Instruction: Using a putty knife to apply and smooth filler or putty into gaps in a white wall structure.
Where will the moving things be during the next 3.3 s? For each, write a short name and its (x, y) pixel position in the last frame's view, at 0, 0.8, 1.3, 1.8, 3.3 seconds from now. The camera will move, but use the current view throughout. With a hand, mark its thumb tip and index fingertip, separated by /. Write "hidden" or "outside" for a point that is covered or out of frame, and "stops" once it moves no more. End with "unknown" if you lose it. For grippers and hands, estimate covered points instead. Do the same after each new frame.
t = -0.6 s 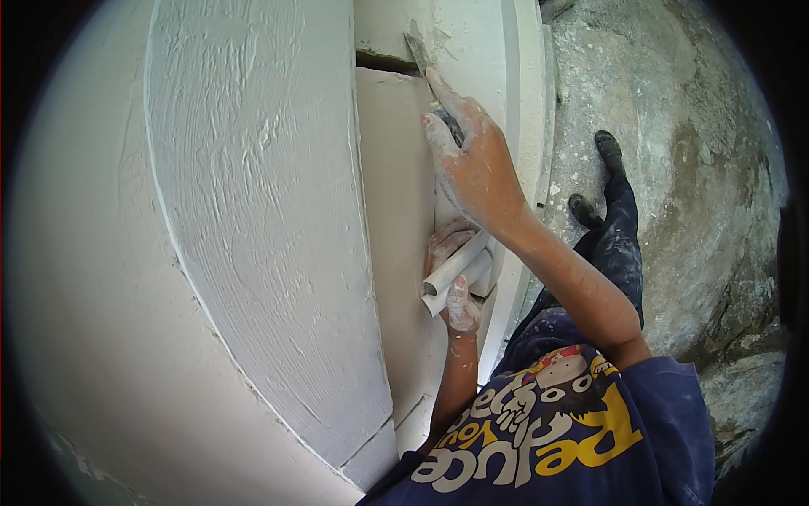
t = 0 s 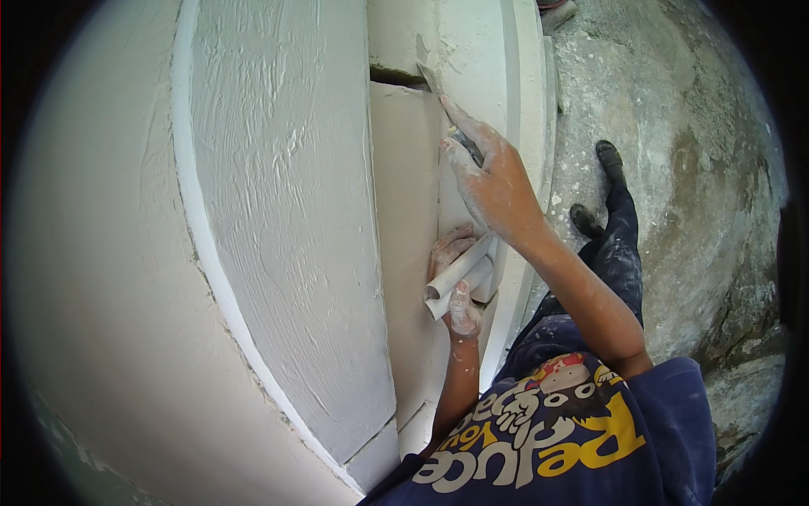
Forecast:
metal putty knife with dark handle: (447, 111) (443, 99) (433, 84) (434, 54) (422, 42)
left hand: (474, 289)/(473, 240) (471, 287)/(470, 242) (466, 282)/(454, 237) (467, 281)/(469, 237) (456, 296)/(464, 256)
right hand: (447, 133)/(447, 91) (447, 137)/(445, 91) (440, 132)/(437, 82) (432, 76)/(430, 40) (425, 64)/(433, 33)

